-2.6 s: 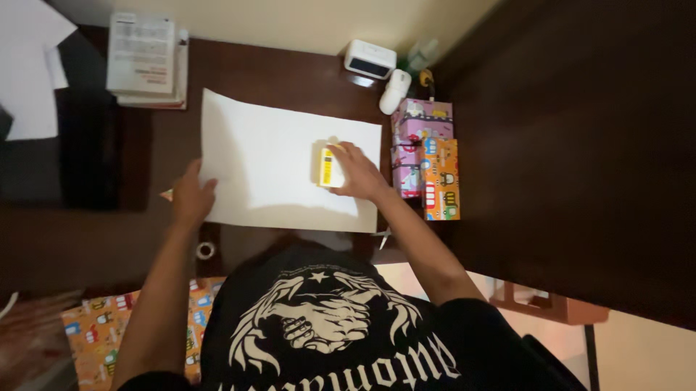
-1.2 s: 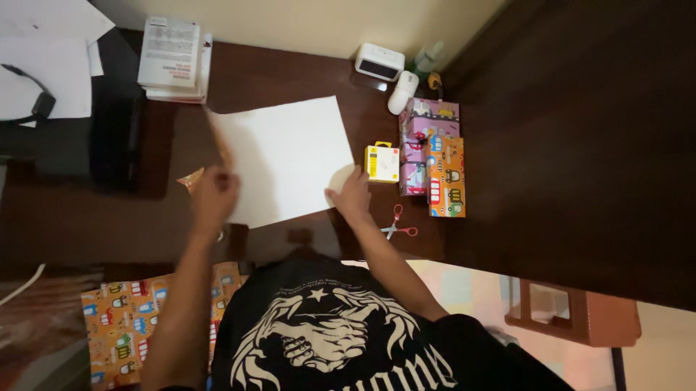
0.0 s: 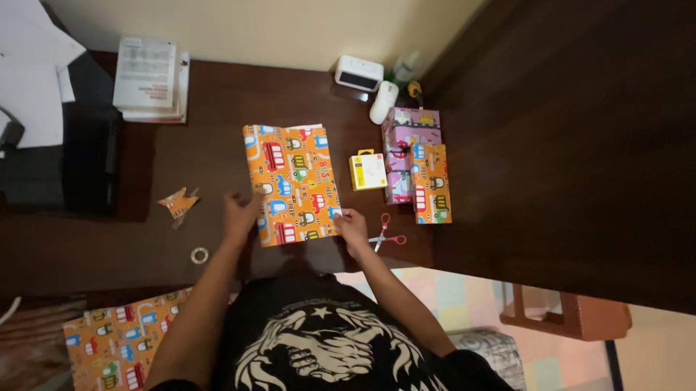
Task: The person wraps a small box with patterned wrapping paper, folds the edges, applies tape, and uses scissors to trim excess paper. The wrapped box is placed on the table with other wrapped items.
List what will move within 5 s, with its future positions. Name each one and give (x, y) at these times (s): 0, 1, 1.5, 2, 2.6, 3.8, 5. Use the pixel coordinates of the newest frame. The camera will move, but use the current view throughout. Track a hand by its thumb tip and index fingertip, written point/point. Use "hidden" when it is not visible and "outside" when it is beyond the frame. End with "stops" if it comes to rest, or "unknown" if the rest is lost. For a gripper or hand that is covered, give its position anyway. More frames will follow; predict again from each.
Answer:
small yellow and white box: (368, 171) (291, 188) (352, 167) (359, 168) stops
left hand: (262, 193)/(238, 190) (272, 202)/(250, 188) (272, 204)/(254, 194) (267, 209)/(260, 206) (268, 209)/(256, 206) (252, 173)/(233, 143) (284, 235)/(273, 205)
right hand: (332, 213)/(333, 211) (291, 212)/(280, 165) (344, 179)/(357, 144) (345, 219)/(346, 222) (312, 230)/(312, 209) (316, 232)/(316, 214) (337, 224)/(324, 205)

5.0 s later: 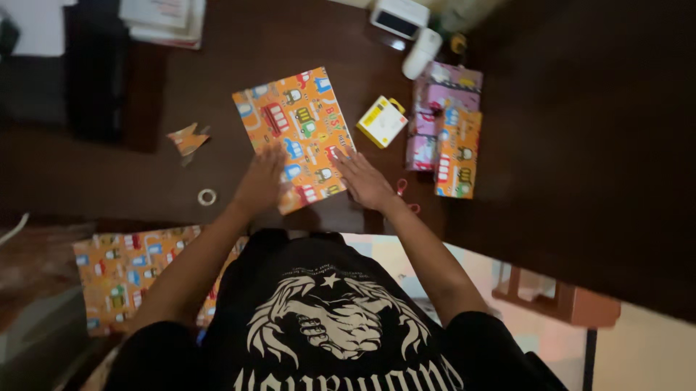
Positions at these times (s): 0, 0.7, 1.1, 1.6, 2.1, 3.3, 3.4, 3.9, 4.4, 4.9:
orange patterned wrapping paper sheet with white back: (296, 137) (308, 128) (309, 126) (313, 125) (311, 122) (298, 130) (293, 138) (287, 144) (294, 151) (314, 113)
red-handled scissors: (405, 198) (405, 198) (405, 205) (405, 212) (396, 204) (348, 162) (348, 163) (355, 172) (356, 172) (426, 145)
left hand: (291, 183)/(282, 150) (351, 192)/(349, 166) (348, 189)/(348, 171) (334, 189)/(353, 163) (337, 196)/(348, 173) (324, 186)/(320, 175) (326, 184)/(321, 175) (334, 190)/(329, 177) (339, 195)/(337, 167) (227, 119)/(238, 110)
right hand: (347, 179)/(337, 157) (410, 221)/(408, 201) (405, 224)/(400, 187) (410, 210)/(414, 201) (397, 215)/(400, 210) (336, 166)/(342, 165) (338, 168)/(343, 166) (341, 180)/(349, 171) (343, 179)/(348, 169) (405, 148)/(426, 133)

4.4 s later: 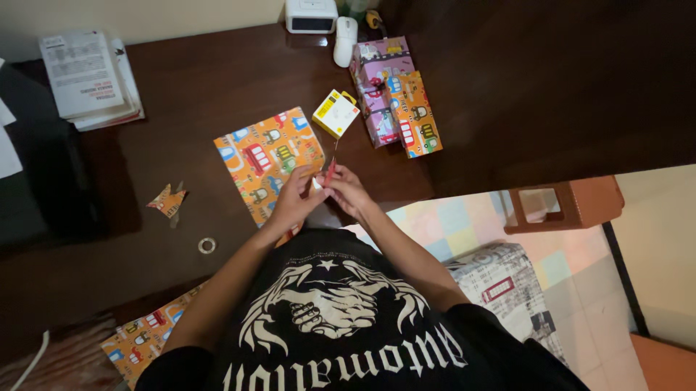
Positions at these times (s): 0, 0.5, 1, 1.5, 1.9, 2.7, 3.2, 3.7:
orange patterned wrapping paper sheet with white back: (272, 169) (274, 127) (267, 138) stops
red-handled scissors: (332, 165) (379, 117) (382, 128) (316, 207) (299, 204) (290, 194) stops
left hand: (325, 191)/(314, 168) (201, 161)/(208, 151) (200, 202)/(200, 196) (273, 184)/(264, 188) (276, 181)/(272, 184) (276, 185)/(273, 187) stops
right hand: (325, 178)/(327, 168) (366, 128)/(380, 108) (376, 139)/(393, 129) (317, 210)/(320, 226) (303, 207)/(312, 223) (290, 196)/(295, 215) (290, 196)/(297, 215) (288, 202)/(297, 213)

